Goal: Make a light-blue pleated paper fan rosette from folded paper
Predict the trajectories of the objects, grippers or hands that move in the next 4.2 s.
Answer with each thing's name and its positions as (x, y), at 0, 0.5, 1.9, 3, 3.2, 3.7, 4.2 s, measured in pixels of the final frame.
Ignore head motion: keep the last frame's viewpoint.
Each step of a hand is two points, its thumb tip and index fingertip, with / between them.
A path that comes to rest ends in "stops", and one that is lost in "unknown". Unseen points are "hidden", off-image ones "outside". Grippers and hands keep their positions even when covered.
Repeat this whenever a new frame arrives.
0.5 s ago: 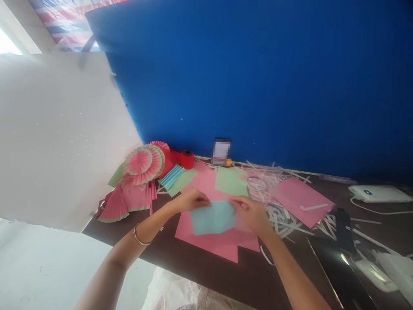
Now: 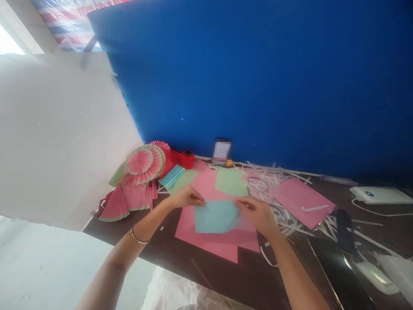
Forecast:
light-blue paper sheet: (217, 217) (220, 208) (215, 217) stops
right hand: (238, 201)/(235, 204) (239, 203)/(237, 207) (227, 203)/(224, 205) (236, 213)/(228, 215) (231, 214)/(227, 216) (226, 208)/(226, 211) (227, 205)/(226, 206)

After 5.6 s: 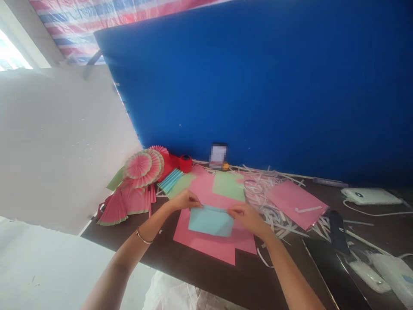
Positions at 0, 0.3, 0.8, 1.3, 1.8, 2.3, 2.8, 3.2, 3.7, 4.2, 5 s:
light-blue paper sheet: (211, 221) (213, 200) (212, 205) (212, 204) (212, 204) (211, 203) (212, 204) (212, 205) (211, 202) (211, 224) (209, 218)
left hand: (202, 205)/(199, 207) (197, 201)/(203, 201) (196, 210)/(199, 211) (197, 205)/(197, 206) (196, 205)/(196, 203) (200, 218)/(203, 212) (204, 227)/(206, 210) (205, 227)/(207, 210) (197, 210)/(199, 214) (203, 210)/(203, 210) (193, 206)/(199, 207)
right hand: (228, 210)/(227, 216) (234, 210)/(226, 207) (224, 218)/(223, 221) (224, 212)/(225, 218) (224, 212)/(225, 215) (224, 215)/(220, 215) (207, 223)/(206, 210) (216, 226)/(215, 214) (224, 217)/(216, 217) (220, 214)/(222, 218) (224, 213)/(219, 215)

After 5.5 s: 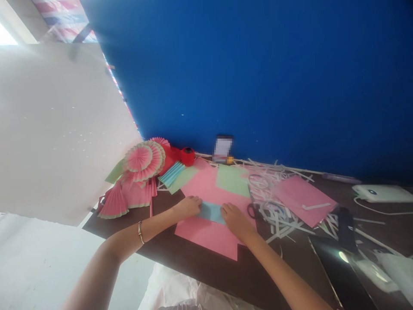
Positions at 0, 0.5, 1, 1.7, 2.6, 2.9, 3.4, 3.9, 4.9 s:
light-blue paper sheet: (212, 213) (212, 214) (212, 211) (215, 206) (215, 197) stops
left hand: (197, 207)/(195, 209) (206, 203)/(201, 199) (207, 202)/(206, 202) (204, 196)/(204, 195) (201, 199)/(204, 200) (207, 203)/(210, 203) (208, 203)/(211, 203) (208, 204)/(211, 205) (198, 193)/(197, 195)
right hand: (228, 215)/(223, 217) (220, 206)/(222, 207) (224, 204)/(222, 208) (229, 205)/(226, 206) (231, 208)/(223, 208) (229, 207)/(224, 208) (223, 209)/(218, 209) (226, 209)/(220, 209) (231, 201)/(230, 205)

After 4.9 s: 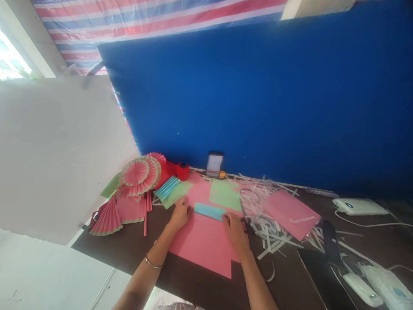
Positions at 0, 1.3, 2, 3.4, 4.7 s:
light-blue paper sheet: (210, 212) (210, 213) (207, 210) (208, 210) (207, 222)
left hand: (192, 207)/(191, 210) (196, 211)/(195, 214) (193, 208)/(191, 212) (202, 226)/(206, 213) (194, 214)/(198, 214)
right hand: (223, 215)/(222, 219) (223, 217)/(223, 221) (221, 213)/(223, 217) (211, 227)/(214, 214) (220, 220)/(220, 224)

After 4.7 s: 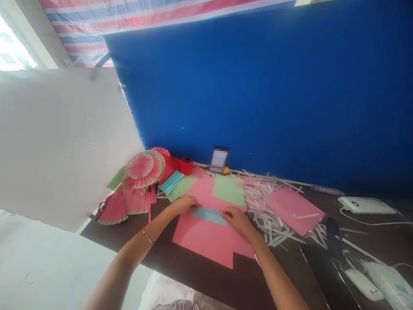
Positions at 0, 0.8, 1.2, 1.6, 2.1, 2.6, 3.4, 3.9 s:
left hand: (197, 208)/(201, 208) (193, 215)/(193, 219) (199, 210)/(198, 210) (199, 212)/(200, 213) (202, 214)/(203, 214) (204, 218)/(196, 216) (198, 207)/(198, 206) (194, 214)/(194, 213)
right hand: (224, 214)/(223, 218) (224, 220)/(224, 222) (222, 215)/(223, 216) (223, 218)/(223, 222) (223, 219)/(220, 220) (211, 218)/(210, 222) (225, 213)/(224, 216) (225, 221)/(222, 224)

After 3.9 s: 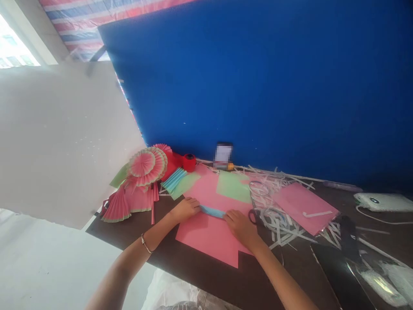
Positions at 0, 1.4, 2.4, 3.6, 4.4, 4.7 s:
light-blue paper sheet: (212, 212) (210, 209) (225, 217) (233, 195) (235, 219) (232, 225)
left hand: (197, 212)/(197, 210) (199, 204)/(195, 203) (215, 213)/(214, 215) (227, 187)/(226, 188) (231, 195)/(232, 198) (225, 192)/(226, 201)
right hand: (230, 219)/(226, 222) (227, 210)/(226, 214) (237, 217)/(235, 220) (250, 211)/(245, 210) (230, 206)/(226, 199) (224, 202)/(217, 210)

